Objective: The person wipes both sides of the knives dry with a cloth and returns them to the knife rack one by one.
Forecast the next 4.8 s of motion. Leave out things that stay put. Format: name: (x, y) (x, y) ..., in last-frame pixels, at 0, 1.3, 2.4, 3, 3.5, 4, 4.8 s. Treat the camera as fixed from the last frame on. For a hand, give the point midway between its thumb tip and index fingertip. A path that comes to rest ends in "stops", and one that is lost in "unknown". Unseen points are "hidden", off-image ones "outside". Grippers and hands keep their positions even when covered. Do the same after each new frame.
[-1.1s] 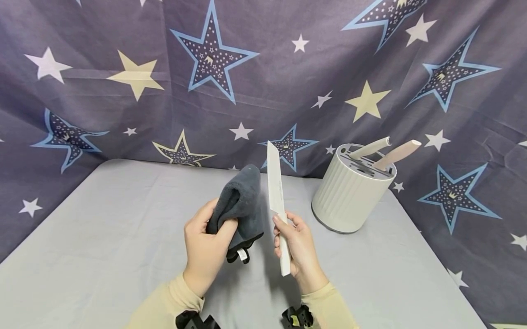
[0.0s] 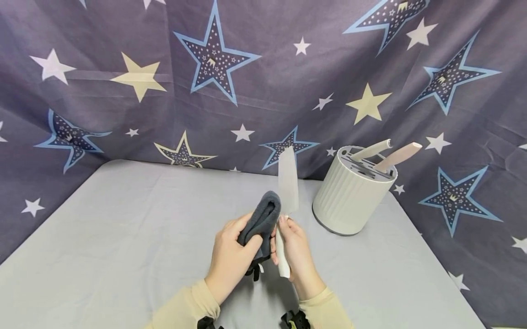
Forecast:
white cleaver knife: (288, 196) (279, 189) (288, 188) (291, 189) (284, 192) (282, 191) (284, 188)
dark gray cloth: (262, 228) (266, 235) (277, 262) (281, 260) (267, 244) (261, 226) (286, 241)
left hand: (252, 221) (257, 229) (267, 256) (269, 256) (255, 236) (251, 219) (269, 244)
right hand: (270, 221) (266, 217) (277, 211) (273, 209) (265, 212) (264, 212) (275, 209)

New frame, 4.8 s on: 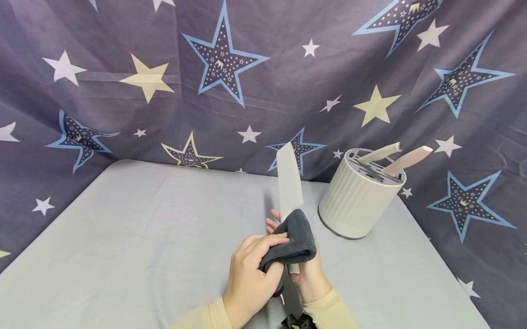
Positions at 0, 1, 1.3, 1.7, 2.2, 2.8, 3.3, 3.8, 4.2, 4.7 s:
white cleaver knife: (291, 190) (298, 188) (299, 188) (302, 188) (304, 188) (306, 187) (306, 186) (314, 186) (321, 186) (345, 175)
dark gray cloth: (293, 244) (300, 273) (294, 273) (271, 267) (249, 252) (235, 257) (228, 258) stops
left hand: (277, 246) (281, 271) (275, 270) (258, 254) (233, 237) (220, 242) (213, 243) (207, 243) stops
right hand: (282, 212) (281, 210) (284, 209) (288, 208) (293, 208) (301, 209) (308, 208) (319, 205) (333, 205) (363, 194)

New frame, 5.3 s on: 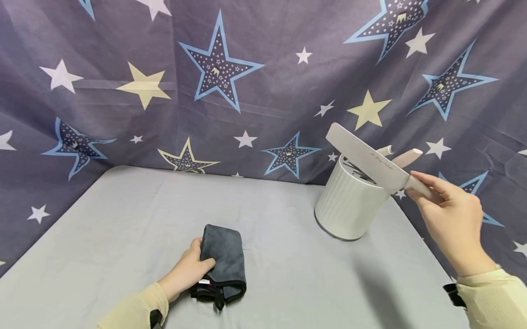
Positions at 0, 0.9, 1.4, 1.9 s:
white cleaver knife: (378, 168) (411, 176) (413, 171) hidden
right hand: (403, 181) (440, 173) (432, 162) unknown

